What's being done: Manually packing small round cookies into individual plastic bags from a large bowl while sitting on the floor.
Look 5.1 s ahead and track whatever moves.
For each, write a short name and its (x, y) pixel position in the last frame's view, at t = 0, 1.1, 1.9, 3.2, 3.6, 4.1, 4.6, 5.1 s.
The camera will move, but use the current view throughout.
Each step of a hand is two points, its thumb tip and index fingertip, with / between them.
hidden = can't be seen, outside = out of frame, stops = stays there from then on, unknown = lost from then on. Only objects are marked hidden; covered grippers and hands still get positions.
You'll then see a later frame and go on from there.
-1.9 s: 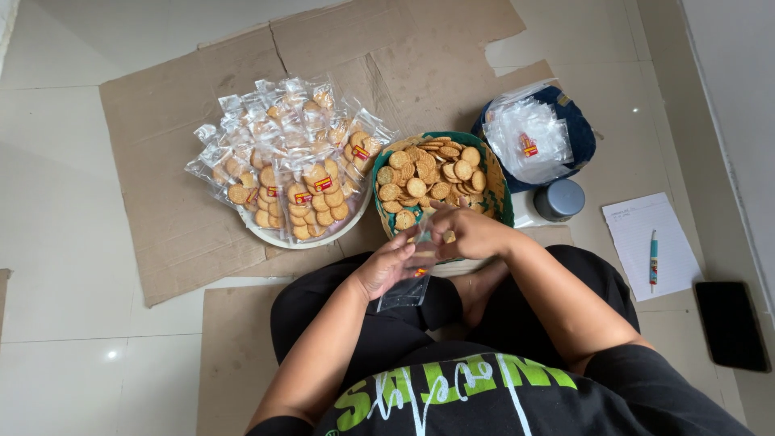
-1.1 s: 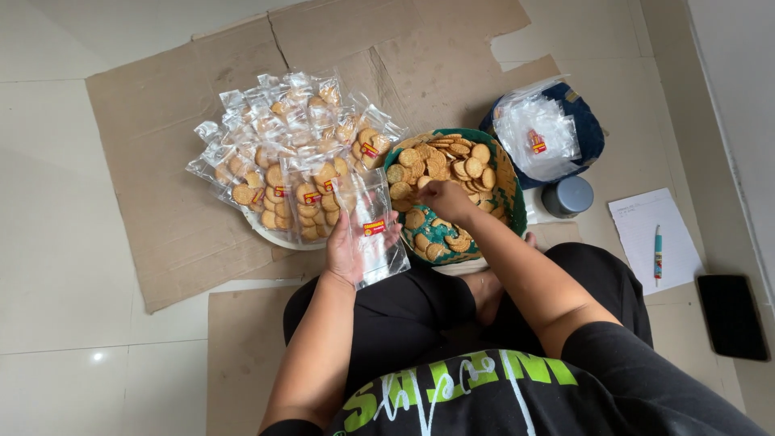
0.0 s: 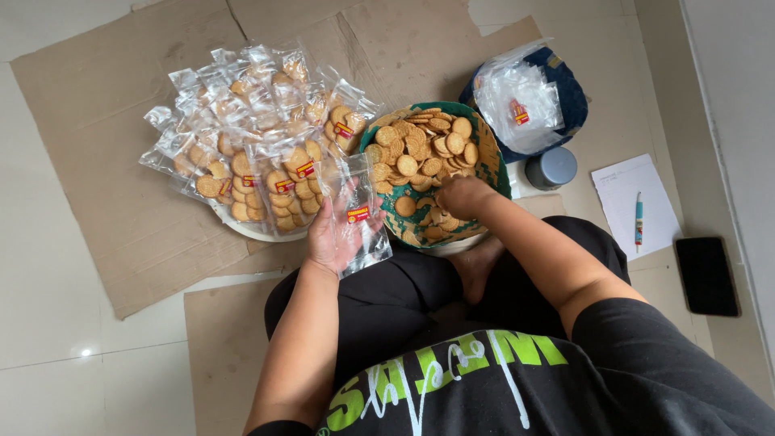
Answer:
clear plastic bag with red label: (355, 214) (354, 215) (371, 229) (377, 234) (378, 239) (383, 204) (381, 209) (339, 191)
small round cookie: hidden hidden (407, 163) (384, 221) (380, 245) (377, 215) (366, 203) (327, 191)
left hand: (320, 195)/(353, 176) (324, 195)/(354, 179) (345, 203)/(379, 197) (353, 202)/(391, 210) (355, 200)/(395, 211) (376, 236)/(363, 192) (370, 217)/(361, 201) (332, 200)/(332, 199)
right hand: (447, 205)/(444, 204) (404, 205)/(414, 193) (409, 170)/(421, 151) (401, 220)/(397, 189) (404, 233)/(401, 219) (410, 213)/(403, 210) (420, 222)/(389, 202) (452, 160)/(450, 152)

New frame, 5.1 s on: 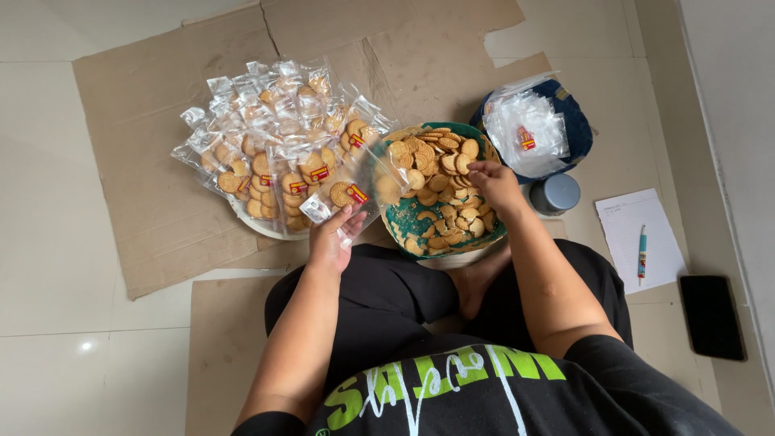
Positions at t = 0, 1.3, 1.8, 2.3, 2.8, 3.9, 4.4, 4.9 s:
clear plastic bag with red label: (355, 195) (365, 200) (372, 204) (378, 207) (382, 210) (390, 213) (395, 243) (409, 233)
small round cookie: (343, 194) (352, 197) (358, 199) (365, 201) (370, 204) (376, 207) (378, 250) (367, 231)
small round cookie: hidden (426, 161) (413, 185) (401, 206) (396, 214) (390, 223) (395, 253) (397, 261)
left hand: (347, 203)/(347, 203) (356, 210)/(353, 210) (360, 211)/(356, 209) (368, 216)/(360, 199) (372, 217)/(367, 204) (361, 208)/(373, 199) (405, 241)/(406, 234) (399, 255)/(404, 247)
right hand: (467, 175)/(466, 167) (433, 167)/(445, 150) (421, 186)/(424, 171) (408, 217)/(401, 191) (408, 222)/(397, 198) (423, 221)/(408, 214) (406, 226)/(413, 225) (417, 208)/(424, 208)

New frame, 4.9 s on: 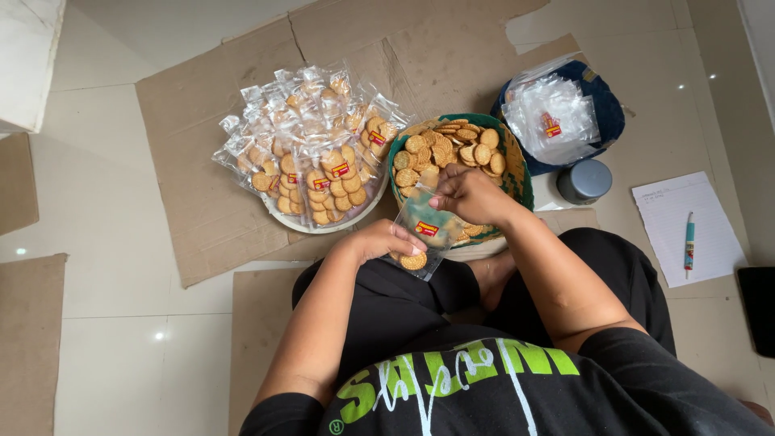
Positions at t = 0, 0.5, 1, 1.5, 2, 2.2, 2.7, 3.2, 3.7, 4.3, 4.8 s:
clear plastic bag with red label: (425, 230) (402, 196) (378, 190) (380, 193) (378, 193) (382, 196) (388, 206) (395, 211) (396, 206) (399, 212) (401, 214)
small round cookie: (383, 229) (371, 211) (353, 207) (356, 209) (353, 211) (355, 210) (358, 214) (362, 213) (365, 211) stops
small round cookie: (413, 258) (380, 225) (361, 221) (363, 223) (357, 224) (360, 225) (364, 228) (367, 230) (370, 228) stops
small round cookie: hidden hidden hidden hidden hidden (465, 163) (445, 168) (440, 186) (424, 195) (404, 218) (395, 219)
left hand: (416, 253)/(422, 244) (367, 209)/(374, 204) (342, 204)/(356, 199) (348, 206)/(358, 201) (348, 205)/(356, 200) (352, 206)/(359, 201) (361, 207)/(365, 204) (367, 210)/(370, 206) (368, 208)/(373, 203) (380, 218)/(377, 203) (383, 217)/(379, 203)
right hand: (431, 206)/(438, 205) (446, 161)/(446, 163) (466, 190)/(469, 180) (464, 199)/(463, 192) (467, 181)/(465, 174) (468, 168)/(475, 154) (450, 170)/(459, 157) (442, 182)/(446, 167) (433, 207)/(430, 180) (422, 226)/(421, 210) (419, 228)/(413, 216)

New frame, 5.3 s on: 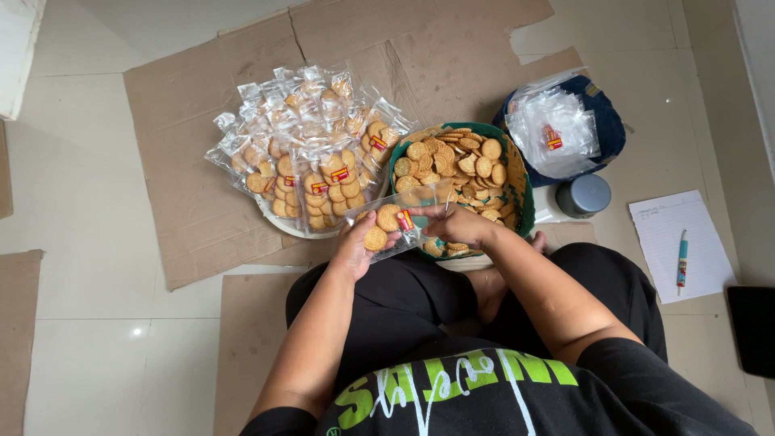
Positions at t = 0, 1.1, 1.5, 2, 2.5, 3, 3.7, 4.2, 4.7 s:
clear plastic bag with red label: (402, 220) (383, 205) (383, 206) (386, 207) (386, 209) (392, 212) (396, 211) (397, 212) (400, 217)
small round cookie: (367, 220) (351, 215) (350, 215) (351, 214) (353, 214) (357, 215) (361, 214) stops
small round cookie: (389, 218) (371, 210) (372, 210) (373, 210) (374, 211) (380, 212) (383, 211) stops
small round cookie: hidden hidden hidden (479, 166) (446, 171) (438, 182) (430, 198) (415, 210) (415, 221)
left hand: (372, 210)/(380, 214) (363, 211)/(363, 212) (364, 214)/(362, 210) (365, 213)/(364, 210) (368, 213)/(365, 212) (373, 214)/(371, 214) (376, 215)/(373, 211) stops
right hand: (426, 234)/(409, 213) (473, 175)/(475, 173) (476, 195)/(474, 166) (483, 169)/(493, 153) (448, 174)/(461, 162) (443, 181)/(452, 171) (424, 209)/(426, 184) (428, 212)/(428, 198) (426, 220)/(424, 209)

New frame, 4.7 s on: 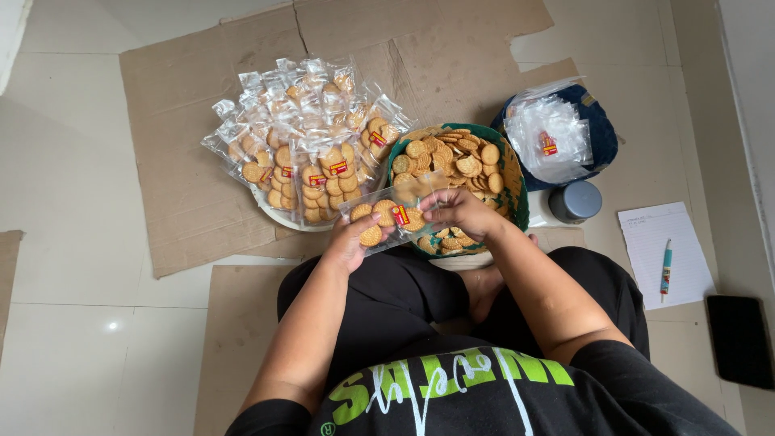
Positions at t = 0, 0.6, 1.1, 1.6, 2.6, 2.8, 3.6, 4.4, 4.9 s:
clear plastic bag with red label: (397, 214) (399, 218) (401, 219) (401, 219) (404, 218) (405, 216) (391, 201) (383, 198) (382, 200)
small round cookie: (385, 212) (387, 214) (389, 214) (388, 214) (391, 214) (391, 211) (377, 200) (366, 198) (367, 199)
small round cookie: (412, 219) (398, 227) (394, 231) (392, 231) (396, 232) (397, 230) (384, 217) (377, 214) (375, 216)
left hand: (379, 215)/(376, 207) (383, 217)/(380, 206) (383, 218)/(382, 206) (380, 219)/(378, 211) (386, 226)/(382, 212) (388, 223)/(383, 211) (373, 211)/(368, 205) (364, 210)/(361, 207) (363, 210)/(359, 206)
right hand: (424, 218)/(422, 208) (426, 225)/(416, 215) (431, 234)/(413, 219) (434, 236)/(414, 220) (438, 229)/(420, 218) (438, 223)/(424, 212) (449, 187)/(444, 171) (469, 199)/(469, 189) (476, 178)/(476, 172)

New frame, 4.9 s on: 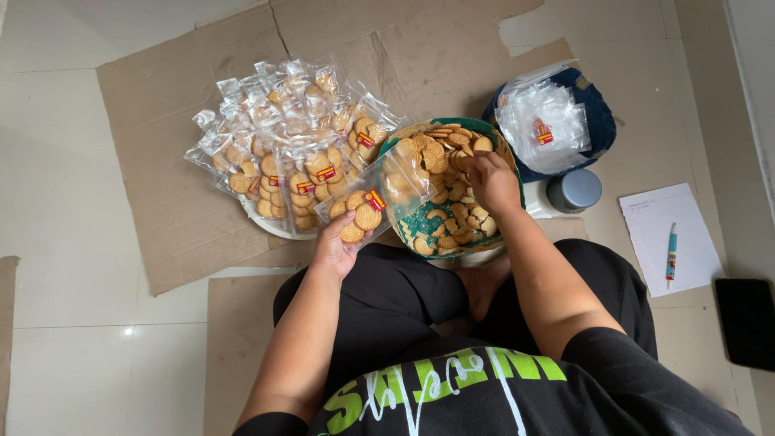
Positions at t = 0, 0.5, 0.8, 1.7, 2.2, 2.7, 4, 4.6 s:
clear plastic bag with red label: (374, 200) (377, 202) (378, 203) (379, 206) (382, 209) (381, 210) (390, 218) (389, 213)
small round cookie: (339, 211) (341, 211) (342, 209) (343, 210) (345, 212) (345, 212) (354, 216) (353, 214)
small round cookie: (358, 200) (361, 202) (362, 201) (363, 203) (366, 205) (366, 207) (376, 211) (375, 209)
small round cookie: (368, 217) (371, 218) (370, 219) (372, 220) (374, 223) (373, 224) (381, 229) (381, 227)
small round cookie: hidden (468, 167) (466, 163) (446, 166) (430, 186) (425, 186) (416, 214) (403, 200)
left hand: (355, 211)/(352, 207) (357, 213)/(353, 208) (359, 212)/(353, 207) (359, 213)/(354, 208) (362, 214)/(357, 209) (362, 215)/(357, 208) (372, 219)/(366, 210) (372, 218)/(366, 212)
right hand: (469, 171)/(469, 164) (471, 182)/(473, 172) (474, 166)/(475, 157) (444, 166)/(455, 150) (435, 182)/(433, 171) (431, 188)/(431, 171) (434, 213)/(424, 203) (428, 209)/(417, 197)

